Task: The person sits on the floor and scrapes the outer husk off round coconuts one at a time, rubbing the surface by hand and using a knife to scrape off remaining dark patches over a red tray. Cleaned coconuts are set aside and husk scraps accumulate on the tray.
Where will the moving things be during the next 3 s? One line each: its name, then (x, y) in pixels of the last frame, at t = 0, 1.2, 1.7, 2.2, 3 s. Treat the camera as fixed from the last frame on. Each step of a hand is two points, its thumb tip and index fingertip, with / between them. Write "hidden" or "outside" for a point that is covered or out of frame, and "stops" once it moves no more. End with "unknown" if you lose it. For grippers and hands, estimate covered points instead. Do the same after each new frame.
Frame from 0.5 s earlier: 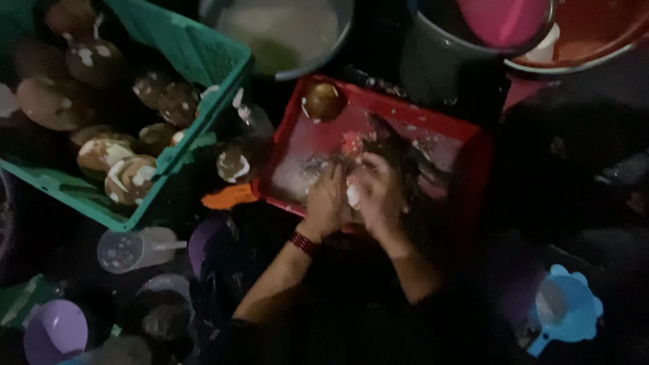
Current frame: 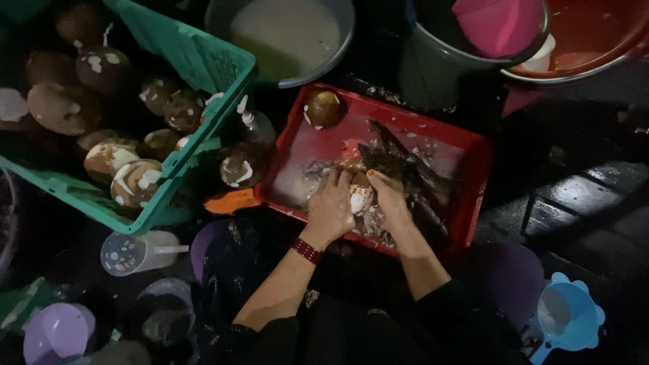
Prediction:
partly scraped coconut: (356, 194) (343, 198) (358, 195) (356, 193) (354, 192)
dark scraping knife: (371, 164) (333, 189) (368, 167) stops
left hand: (348, 209)/(347, 173) (364, 205)/(344, 164) (360, 204)/(348, 165) (364, 215)/(346, 171) (366, 218)/(347, 166)
right hand: (372, 176)/(368, 173) (353, 189)/(356, 176) (369, 178)/(362, 176) (367, 179)/(358, 172) (377, 177)/(368, 174)

